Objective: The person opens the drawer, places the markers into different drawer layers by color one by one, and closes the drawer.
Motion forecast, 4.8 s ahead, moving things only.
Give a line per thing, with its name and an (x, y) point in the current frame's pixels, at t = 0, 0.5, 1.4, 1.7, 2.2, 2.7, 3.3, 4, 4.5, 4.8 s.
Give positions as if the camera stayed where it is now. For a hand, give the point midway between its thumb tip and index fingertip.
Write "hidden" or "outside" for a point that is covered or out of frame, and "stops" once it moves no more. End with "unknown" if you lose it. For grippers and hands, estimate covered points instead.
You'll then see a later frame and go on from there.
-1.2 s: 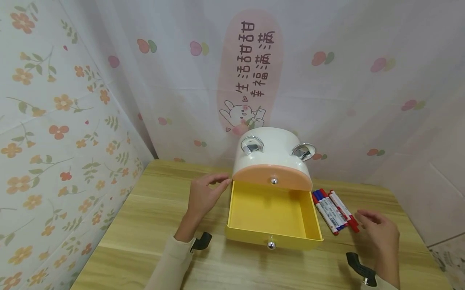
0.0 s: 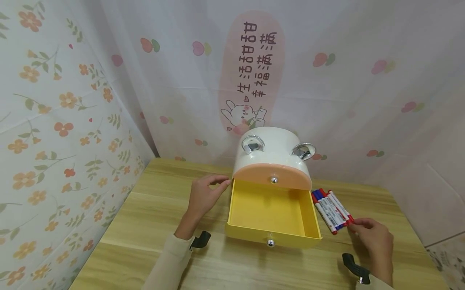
red-capped marker with red label: (339, 209) (340, 210) (342, 209) (344, 207) (345, 207) (347, 201) (350, 196) (353, 193) (354, 196) (343, 198)
right hand: (357, 224) (357, 228) (358, 226) (362, 223) (366, 218) (371, 212) (375, 206) (382, 203) (384, 206) (373, 208)

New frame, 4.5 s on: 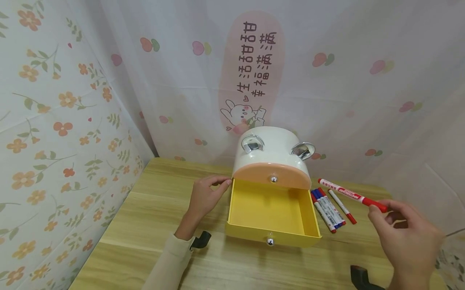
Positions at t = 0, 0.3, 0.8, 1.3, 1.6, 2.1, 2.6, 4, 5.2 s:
red-capped marker with red label: (352, 195) (342, 198) (318, 199) (301, 202) (290, 205) (279, 209) (263, 210) (255, 210) (255, 211)
right hand: (383, 205) (372, 207) (341, 205) (320, 207) (308, 209) (295, 213) (281, 218) (274, 222) (274, 223)

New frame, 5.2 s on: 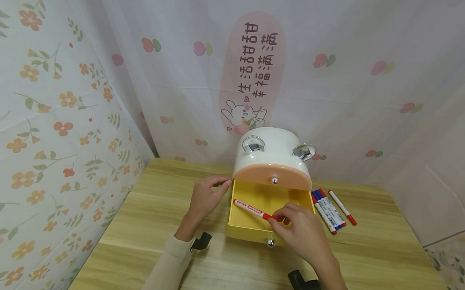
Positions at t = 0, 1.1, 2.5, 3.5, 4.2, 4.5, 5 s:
right hand: (274, 224) (272, 224) (281, 219) (339, 201) (330, 214) (330, 217) (330, 218)

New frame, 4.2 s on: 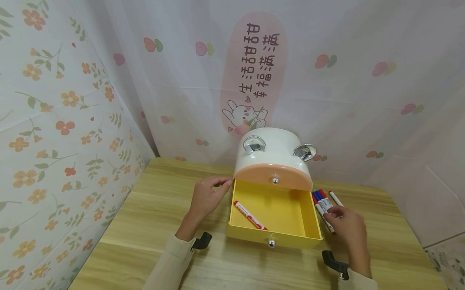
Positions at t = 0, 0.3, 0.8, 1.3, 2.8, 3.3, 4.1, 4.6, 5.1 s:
red-capped white marker: (323, 215) (323, 215) (323, 215) (322, 214) (326, 210) (330, 207) (339, 200) (347, 200) (345, 207)
right hand: (331, 214) (330, 217) (330, 218) (328, 220) (331, 215) (338, 211) (349, 205) (357, 203) (354, 208)

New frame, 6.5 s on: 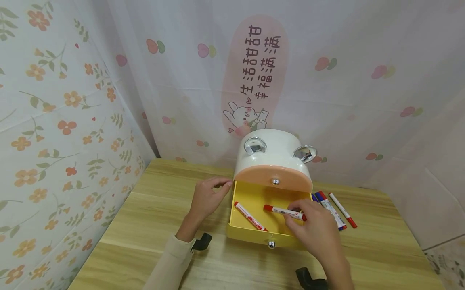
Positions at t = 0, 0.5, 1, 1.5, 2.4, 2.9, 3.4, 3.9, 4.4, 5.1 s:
red-capped white marker: (285, 213) (282, 213) (279, 212) (278, 212) (277, 213) (273, 218) stops
right hand: (291, 216) (288, 216) (287, 217) (286, 217) (286, 217) (285, 217) (292, 214) (328, 205) (351, 203) (354, 214)

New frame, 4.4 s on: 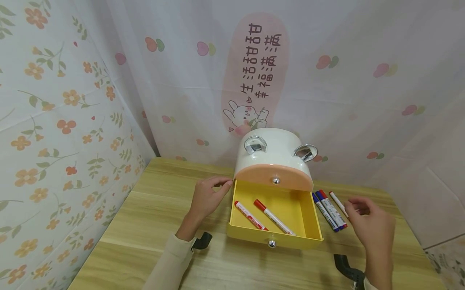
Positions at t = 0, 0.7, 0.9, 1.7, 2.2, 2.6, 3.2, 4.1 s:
right hand: (352, 203) (354, 214) (352, 216) (349, 219) (348, 220) (348, 221) (347, 222) (350, 217)

